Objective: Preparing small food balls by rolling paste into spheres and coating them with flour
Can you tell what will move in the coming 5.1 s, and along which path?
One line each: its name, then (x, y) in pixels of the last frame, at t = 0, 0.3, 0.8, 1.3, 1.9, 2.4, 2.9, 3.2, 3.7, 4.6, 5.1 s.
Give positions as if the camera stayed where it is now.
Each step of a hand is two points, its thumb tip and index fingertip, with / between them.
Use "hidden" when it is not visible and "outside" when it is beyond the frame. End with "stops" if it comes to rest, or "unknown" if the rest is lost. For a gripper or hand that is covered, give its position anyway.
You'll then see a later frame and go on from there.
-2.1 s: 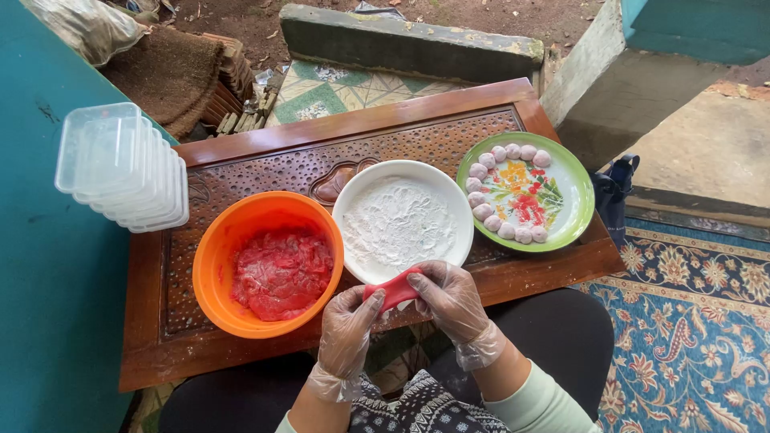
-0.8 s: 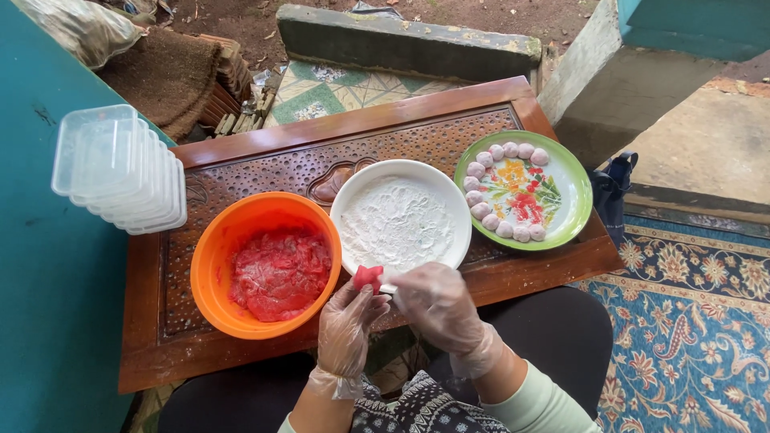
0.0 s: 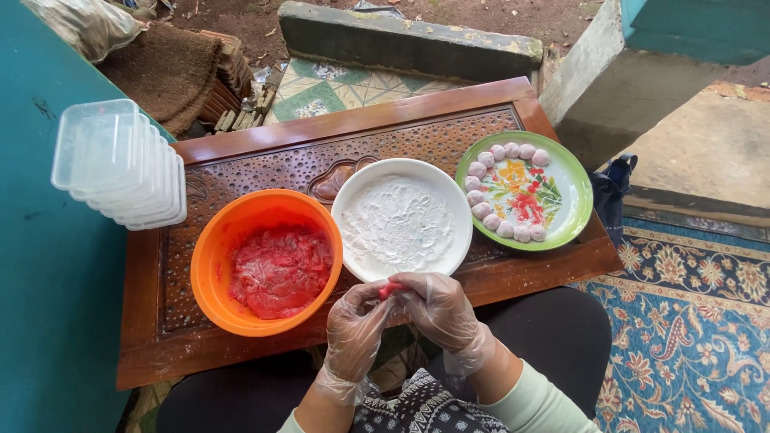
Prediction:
small piece of red dough: (390, 290) (395, 291) (397, 285) (402, 278) (379, 279) (411, 282) (397, 291) (398, 293) (401, 288) (411, 277) (405, 279)
left hand: (398, 301)/(390, 286) (391, 298)/(385, 293) (381, 294)/(374, 292) (382, 290)/(379, 288) (378, 290)/(377, 272) (393, 308)/(371, 263) (395, 306)/(403, 284) (394, 300)/(392, 295) (383, 295)/(382, 291) (371, 292)/(375, 296) (402, 312)/(407, 269)
right hand: (399, 292)/(393, 281) (409, 284)/(398, 277) (419, 270)/(410, 269) (428, 261)/(420, 253) (393, 306)/(378, 289) (406, 286)/(410, 270) (396, 311)/(392, 276) (394, 300)/(385, 294) (419, 282)/(409, 281) (447, 258)/(447, 259) (398, 273)/(407, 251)

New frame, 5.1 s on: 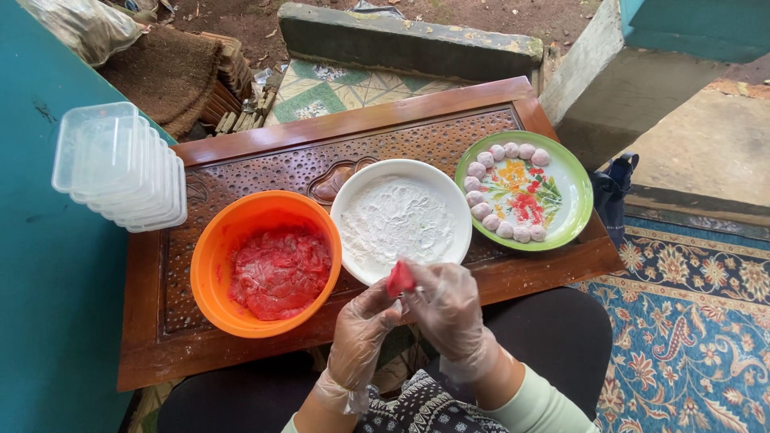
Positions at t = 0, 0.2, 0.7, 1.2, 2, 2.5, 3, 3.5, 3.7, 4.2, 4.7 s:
small piece of red dough: (401, 279) (385, 275) (395, 291) (395, 288) (404, 277) (390, 282) (391, 285) (391, 299) (392, 298) (391, 290) (391, 284)
left hand: (397, 313)/(403, 269) (393, 299)/(388, 267) (399, 309)/(392, 283) (385, 299)/(384, 293) (368, 289)/(377, 295) (399, 305)/(404, 278) (394, 300)/(398, 278) (403, 309)/(391, 300) (397, 301)/(397, 300) (375, 291)/(376, 294) (368, 289)/(364, 289)
right hand: (394, 274)/(401, 252) (394, 306)/(372, 270) (391, 300)/(389, 286) (410, 277)/(404, 274) (431, 254)/(429, 247) (384, 289)/(384, 281) (397, 283)/(395, 276) (392, 310)/(383, 293) (399, 295)/(393, 292) (407, 278)/(405, 276) (418, 269)/(414, 266)

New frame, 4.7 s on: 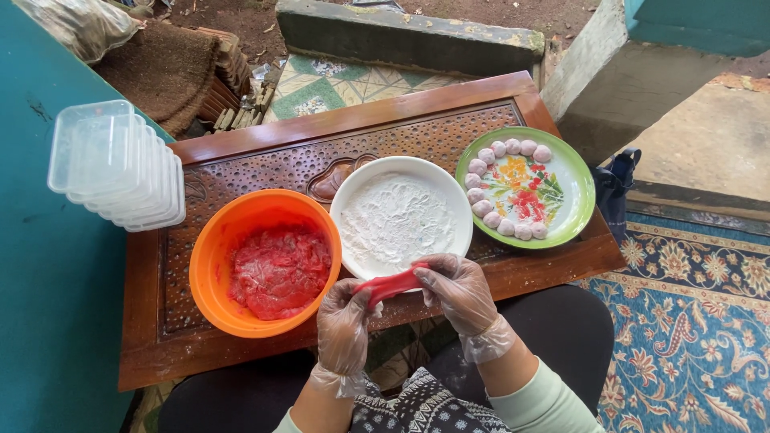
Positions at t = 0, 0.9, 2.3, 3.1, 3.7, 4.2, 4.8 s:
small piece of red dough: (391, 284) (374, 282) (370, 301) (367, 305) (368, 301) (377, 304) (372, 311)
left hand: (368, 289)/(363, 289) (374, 296)/(374, 274) (323, 270)/(361, 232) (306, 273)/(360, 229) (323, 278)/(356, 235) (337, 276)/(367, 238) (330, 275)/(364, 240)
right hand: (418, 269)/(413, 266) (386, 308)/(379, 296) (361, 326)/(360, 301) (373, 317)/(367, 277) (375, 304)/(368, 292) (403, 303)/(374, 299) (376, 326)/(364, 297)

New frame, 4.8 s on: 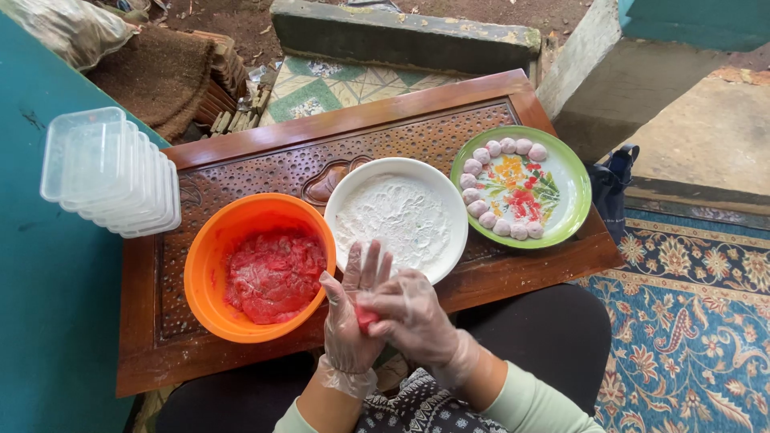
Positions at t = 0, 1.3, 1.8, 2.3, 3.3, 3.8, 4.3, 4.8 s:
small piece of red dough: (366, 316) (379, 309) (384, 314) (390, 318) (388, 319) (388, 322) (388, 325) (373, 327)
left hand: (323, 280)/(358, 244) (376, 319)/(376, 261) (368, 371)/(348, 280) (353, 304)/(387, 258) (351, 297)/(396, 243) (382, 291)/(372, 274) (360, 302)/(386, 255) (348, 266)/(345, 241)
right hand: (368, 331)/(358, 301) (380, 295)/(381, 230) (385, 334)/(383, 267) (403, 302)/(400, 228) (398, 308)/(403, 235) (391, 337)/(388, 264) (395, 321)/(404, 247) (382, 365)/(385, 286)

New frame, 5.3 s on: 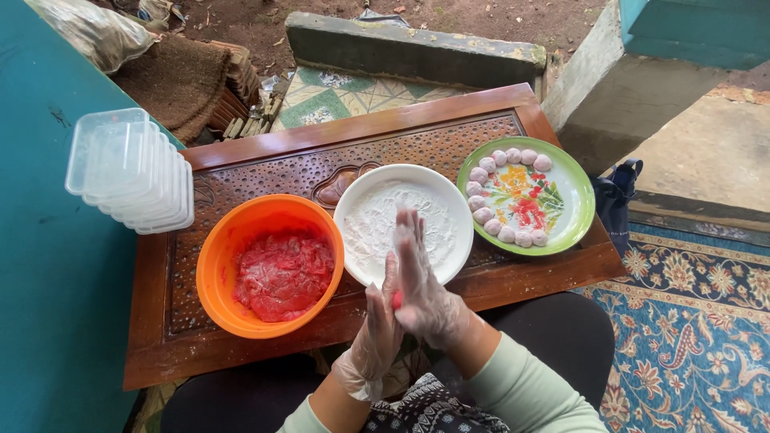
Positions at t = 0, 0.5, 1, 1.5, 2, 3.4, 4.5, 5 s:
small piece of red dough: (396, 300) (383, 305) (383, 307) (382, 308) hidden (377, 304) (393, 240) (381, 250)
left hand: (388, 273)/(411, 240) (355, 260)/(363, 230) (357, 276)/(411, 258) (314, 278)/(371, 249) (356, 348)/(346, 277) (343, 278)/(382, 256) (317, 288)/(300, 269) (323, 287)/(313, 273)
right hand: (403, 307)/(402, 230) (392, 345)/(377, 260) (366, 377)/(339, 284) (378, 355)/(377, 269) (370, 398)/(340, 306) (427, 282)/(396, 236) (388, 247)/(390, 245) (401, 259)/(378, 238)

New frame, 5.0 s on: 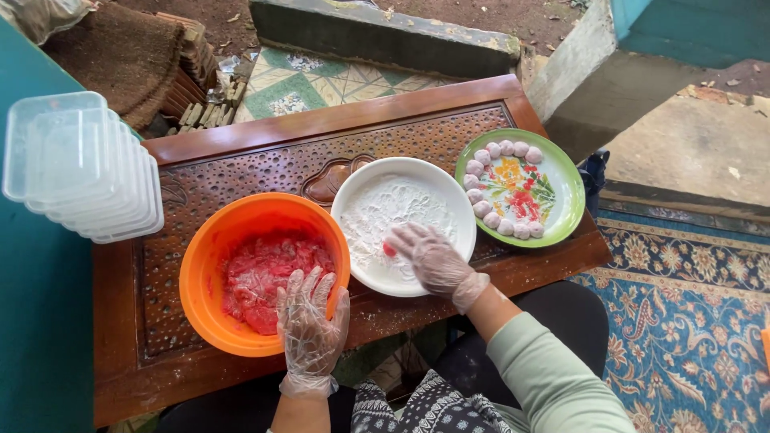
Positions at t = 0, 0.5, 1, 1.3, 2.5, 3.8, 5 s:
small piece of red dough: (390, 248) (418, 261) (418, 261) (417, 258) (410, 244) (408, 251) (415, 250)
right hand: (414, 257)/(387, 236) (436, 260)/(427, 247) (445, 259)/(435, 255) (422, 266)/(417, 269) (415, 243)/(413, 232) (402, 251)/(397, 231) (413, 252)/(409, 242)

